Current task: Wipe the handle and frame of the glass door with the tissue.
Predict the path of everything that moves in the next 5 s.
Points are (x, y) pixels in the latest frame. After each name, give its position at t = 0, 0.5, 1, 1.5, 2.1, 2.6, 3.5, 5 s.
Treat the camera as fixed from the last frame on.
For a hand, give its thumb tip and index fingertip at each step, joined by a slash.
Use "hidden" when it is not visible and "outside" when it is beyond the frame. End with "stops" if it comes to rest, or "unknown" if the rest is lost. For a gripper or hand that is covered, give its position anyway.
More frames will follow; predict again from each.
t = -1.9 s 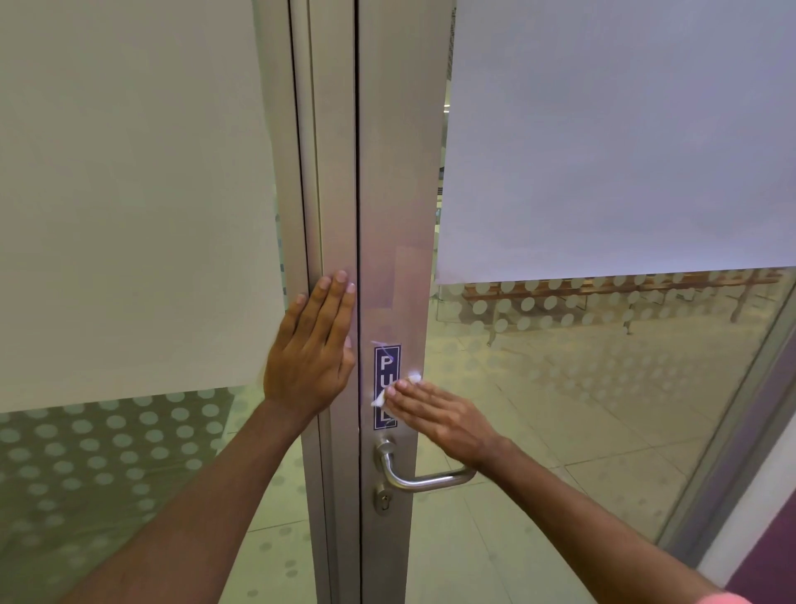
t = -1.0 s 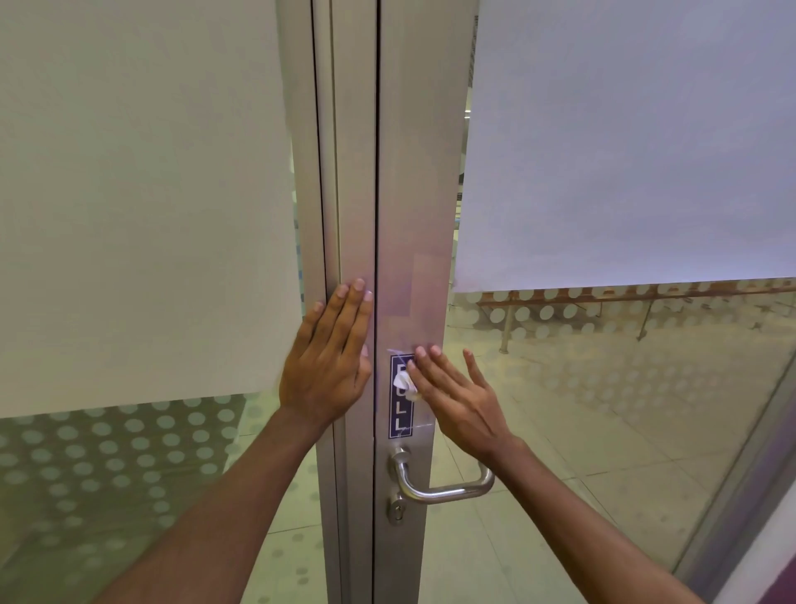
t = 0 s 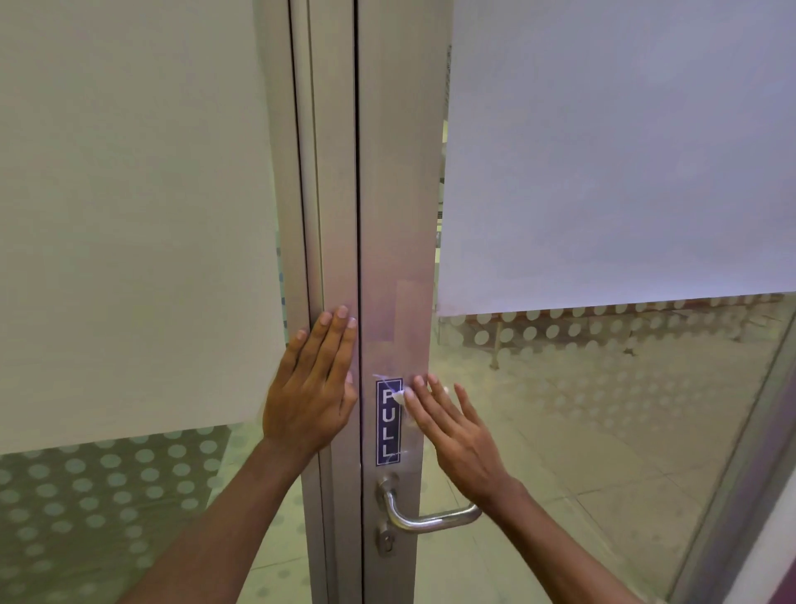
crumpled white tissue: (400, 396) (412, 415) (410, 418) (399, 370) (396, 356) (408, 334) (405, 367) (421, 338)
right hand: (442, 412)/(411, 385) (415, 448)/(416, 411) (408, 443)/(408, 424) (405, 381)/(409, 357) (360, 425)/(383, 360) (369, 396)/(392, 334) (415, 440)/(395, 371) (353, 401)/(395, 342)

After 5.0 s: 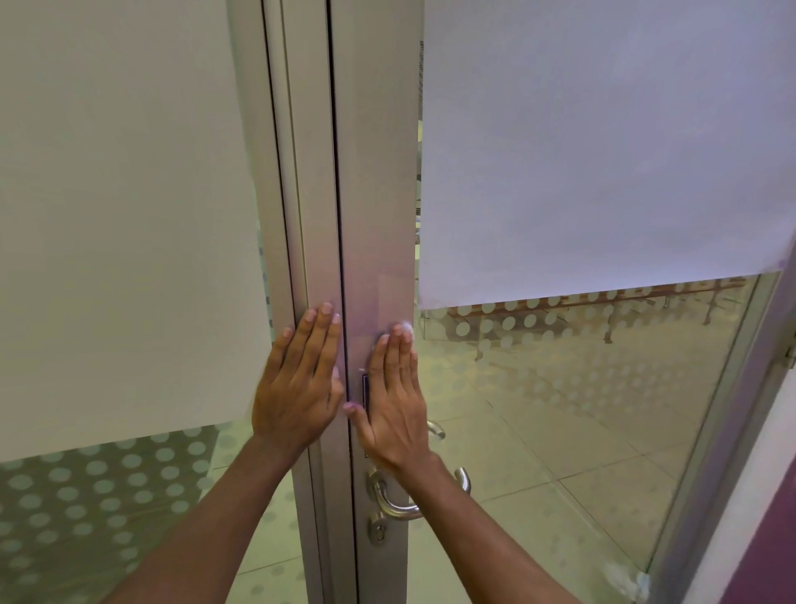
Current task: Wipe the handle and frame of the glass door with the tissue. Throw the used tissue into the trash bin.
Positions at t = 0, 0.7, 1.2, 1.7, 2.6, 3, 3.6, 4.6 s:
crumpled white tissue: (404, 331) (392, 354) (379, 337) (394, 293) (378, 301) (391, 478) outside outside
left hand: (333, 361)/(328, 309) (332, 360)/(327, 309) (332, 361)/(329, 309) (331, 361)/(329, 310) (334, 368)/(327, 311) (357, 545)/(357, 521) outside outside
right hand: (340, 395)/(379, 336) (366, 413)/(376, 362) (363, 399)/(365, 355) (376, 353)/(378, 303) (410, 335)/(371, 310) (424, 560)/(385, 492) outside outside

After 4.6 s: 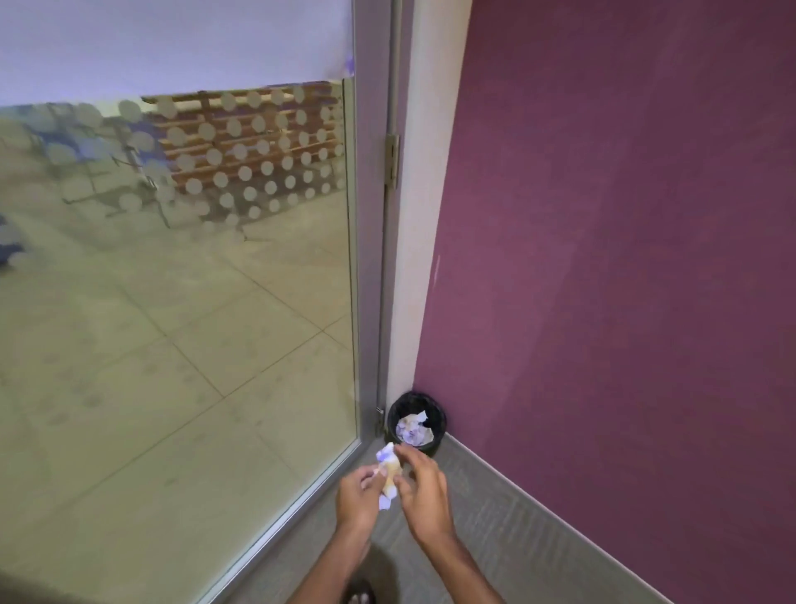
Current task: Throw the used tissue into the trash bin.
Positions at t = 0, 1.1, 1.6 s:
crumpled white tissue: (388, 475) (435, 333) (441, 362)
left hand: (385, 470)/(390, 473) (412, 351)/(410, 354) (421, 351)/(414, 348)
right hand: (397, 476)/(390, 446) (447, 339)/(442, 336) (452, 349)/(449, 347)

